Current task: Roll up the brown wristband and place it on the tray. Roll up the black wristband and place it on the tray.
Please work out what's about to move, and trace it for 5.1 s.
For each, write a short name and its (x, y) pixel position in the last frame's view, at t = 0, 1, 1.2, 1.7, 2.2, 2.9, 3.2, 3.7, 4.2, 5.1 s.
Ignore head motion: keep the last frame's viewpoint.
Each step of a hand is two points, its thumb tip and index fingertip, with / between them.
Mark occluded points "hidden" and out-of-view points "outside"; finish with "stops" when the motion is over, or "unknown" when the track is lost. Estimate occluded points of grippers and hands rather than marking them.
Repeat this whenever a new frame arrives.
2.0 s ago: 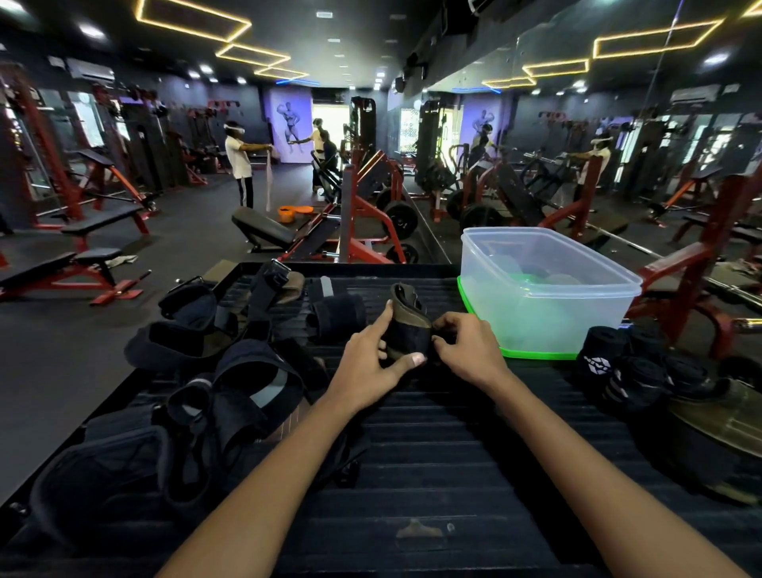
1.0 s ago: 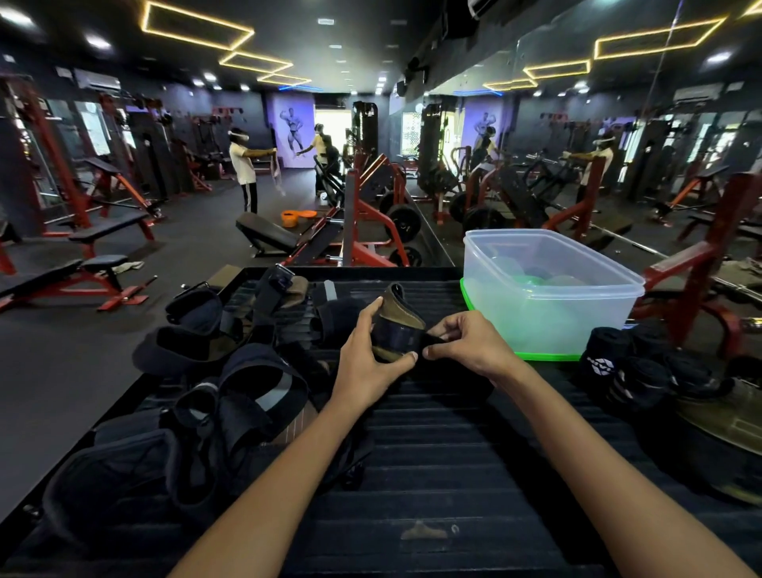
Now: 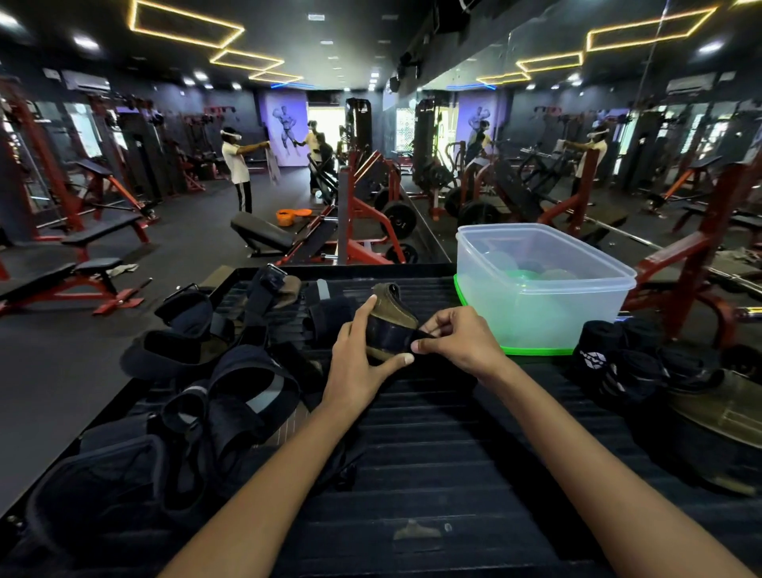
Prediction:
brown wristband: (391, 324) (391, 331) (385, 327) (386, 320) (365, 312) (421, 330) (460, 349) (607, 393) (619, 391) (621, 391)
left hand: (412, 357)/(375, 296) (416, 356)/(371, 329) (411, 350)/(364, 327) (404, 333)/(370, 331) (386, 322)/(357, 328) (408, 347)/(404, 338) (426, 362)/(425, 350) (434, 383)/(430, 364) (433, 386)/(430, 365) (365, 342)/(352, 319)
right hand: (410, 349)/(421, 339) (427, 337)/(427, 330) (415, 342)/(422, 334) (417, 333)/(415, 328) (387, 349)/(388, 310) (404, 354)/(416, 325) (450, 379)/(480, 352) (564, 403)/(623, 392) (587, 405)/(641, 368) (379, 355)/(383, 342)

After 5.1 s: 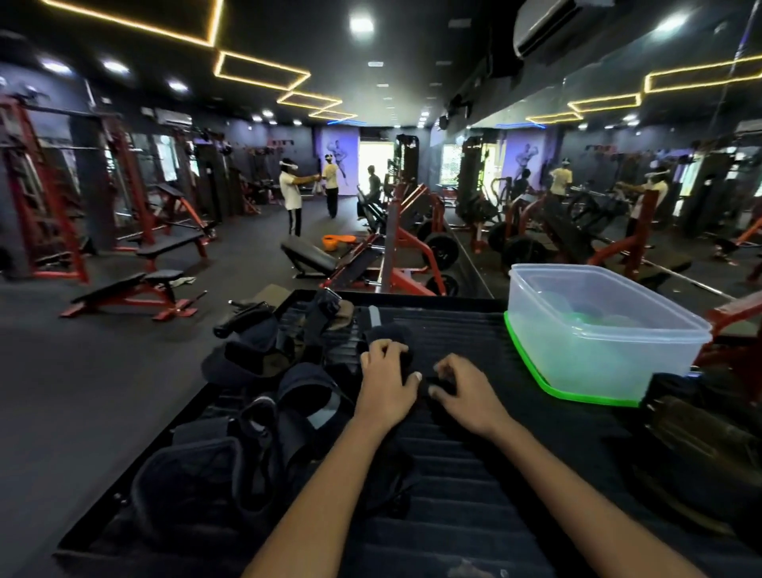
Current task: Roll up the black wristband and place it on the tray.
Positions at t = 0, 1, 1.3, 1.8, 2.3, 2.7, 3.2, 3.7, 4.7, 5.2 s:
black wrist wrap with gray stripe: (383, 340) (449, 362) (448, 356) (440, 375) (439, 383) (435, 387) (448, 404) (449, 406) (453, 385) (464, 381)
left hand: (418, 372)/(406, 347) (442, 385)/(427, 339) (442, 377)/(413, 323) (419, 363)/(425, 352) (414, 355)/(412, 344) (422, 383)/(399, 337) (443, 394)/(431, 364) (441, 390)/(430, 362) (439, 379)/(433, 364) (455, 397)/(452, 366)
right hand: (430, 386)/(435, 374) (450, 375)/(457, 371) (453, 394)/(453, 346) (458, 386)/(463, 397) (450, 417)/(448, 409) (470, 408)/(464, 402) (487, 443)/(493, 471) (486, 456)/(479, 438) (452, 442)/(417, 392) (474, 422)/(462, 405)

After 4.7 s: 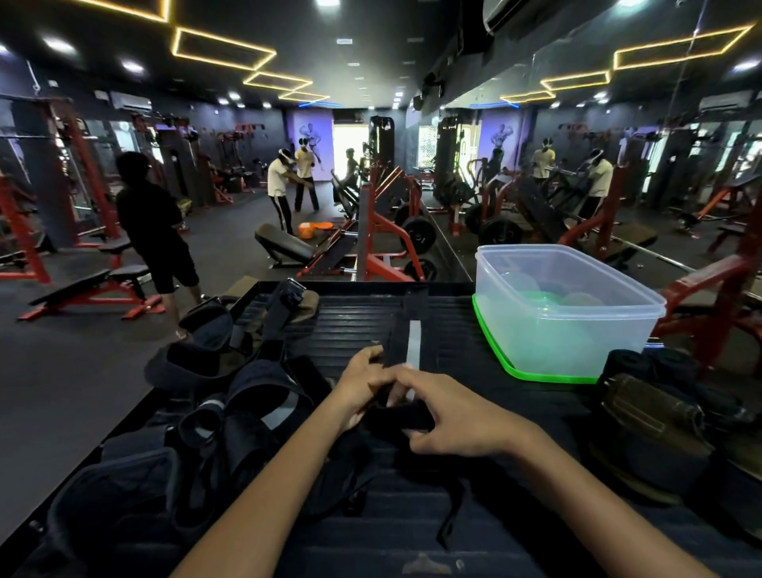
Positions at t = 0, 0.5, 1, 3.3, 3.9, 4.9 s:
black wrist wrap with gray stripe: (410, 375) (421, 370) (431, 367) (350, 376) (353, 380) (320, 359)
black wrist strap with logo: (194, 364) (194, 364) (194, 364) (273, 290) (490, 278) (444, 332)
left hand: (401, 368)/(396, 353) (418, 385)/(416, 354) (415, 394)/(417, 367) (366, 400)/(348, 377) (386, 361)/(375, 349) (397, 366)/(389, 339)
right hand: (410, 434)/(373, 385) (434, 411)/(423, 394) (395, 427)/(434, 420) (300, 283)/(293, 264) (489, 254)/(477, 245) (463, 314)/(464, 309)

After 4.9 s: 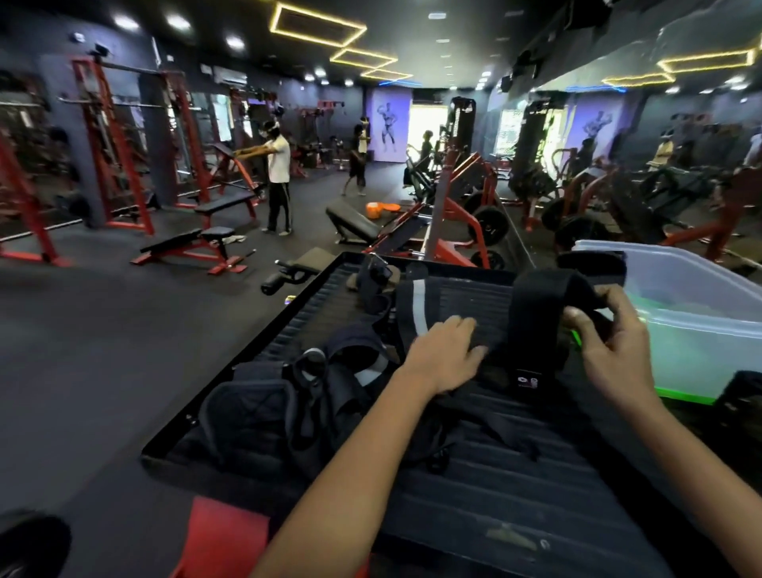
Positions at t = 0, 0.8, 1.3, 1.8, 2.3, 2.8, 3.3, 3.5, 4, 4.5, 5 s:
black wrist wrap with gray stripe: (420, 328) hidden hidden hidden (430, 307) stops
black wrist strap with logo: (550, 319) (461, 304) stops
black padded wristband with buckle: (250, 420) (250, 420) (253, 372) (432, 298) (527, 340) (542, 343) (542, 351) (532, 356) (532, 358) (544, 343) (525, 357)
right hand: (570, 305)/(575, 300) (291, 383)/(296, 337) (260, 366)/(250, 332) (422, 289)/(432, 265) (528, 320)/(519, 302) (544, 329)/(540, 301) (554, 341)/(560, 331) (540, 355)/(556, 343) (536, 347)/(541, 360) (552, 330)/(555, 341) (535, 355)/(552, 333)

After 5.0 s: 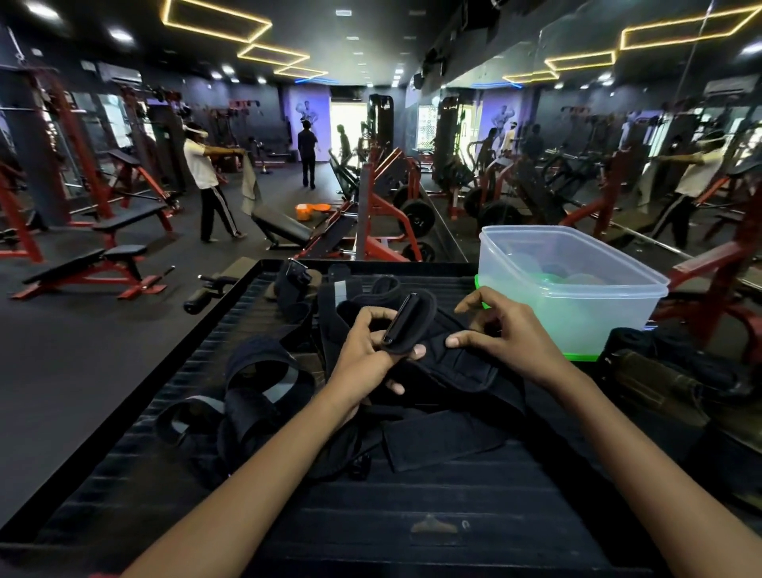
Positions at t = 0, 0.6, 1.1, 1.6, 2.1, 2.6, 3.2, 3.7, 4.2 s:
black wrist strap with logo: (368, 299) (368, 299) (368, 299) (392, 344) (387, 328) (367, 322) (351, 317) (347, 310) (347, 310)
black padded wristband with buckle: (438, 346) (439, 350) (444, 323) (457, 318) (459, 326) (433, 337) (454, 322) (449, 344) (425, 338)
left hand: (424, 348)/(404, 322) (406, 343)/(417, 349) (413, 310)/(445, 329) (378, 309)/(382, 285) (368, 296)/(362, 249) (389, 326)/(406, 295) (352, 327)/(349, 326) (452, 315)/(443, 331) (401, 320)/(402, 327)
right hand: (445, 343)/(459, 319) (437, 344)/(447, 329) (466, 314)/(471, 314) (459, 336)/(457, 327) (450, 343)/(468, 320) (435, 352)/(439, 318) (464, 334)/(470, 311) (456, 360)/(454, 327) (442, 361)/(426, 326)

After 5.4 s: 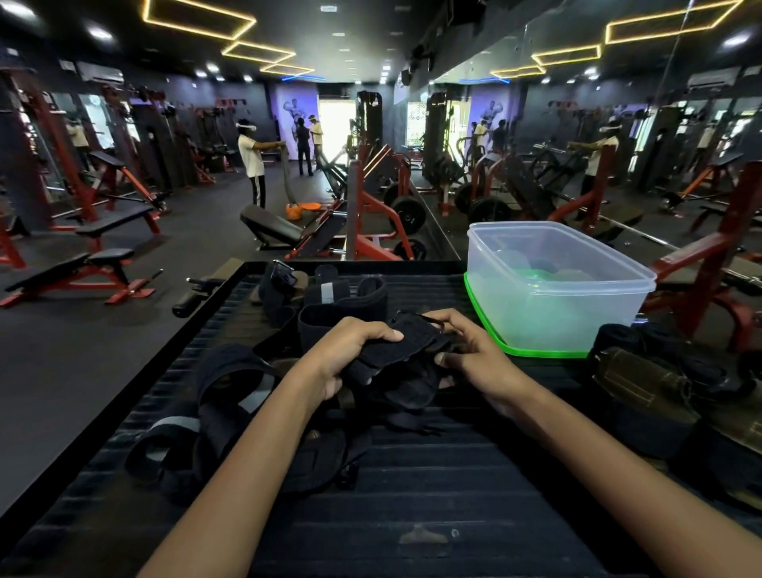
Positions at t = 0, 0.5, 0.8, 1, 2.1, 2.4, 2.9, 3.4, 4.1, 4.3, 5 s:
black padded wristband with buckle: (407, 358) (403, 355) (406, 357) (406, 356) (404, 343) (406, 340) (414, 351) (419, 360) (417, 361) (421, 358) (431, 357)
left hand: (400, 335)/(402, 351) (397, 329)/(400, 345) (406, 318)/(403, 350) (407, 315)/(388, 332) (369, 327)/(382, 311) (363, 328)/(378, 311) (369, 340)/(382, 332) (408, 342)/(387, 324) (400, 348)/(400, 362) (407, 349)/(405, 366) (408, 334)/(405, 347)
right hand: (437, 361)/(418, 325) (429, 333)/(416, 316) (434, 321)/(426, 322) (433, 317)/(433, 314) (441, 352)/(442, 338) (444, 346)/(435, 328) (434, 328)/(421, 307) (432, 333)/(433, 305) (419, 352)/(415, 319) (419, 359)/(420, 312) (459, 384)/(426, 328)

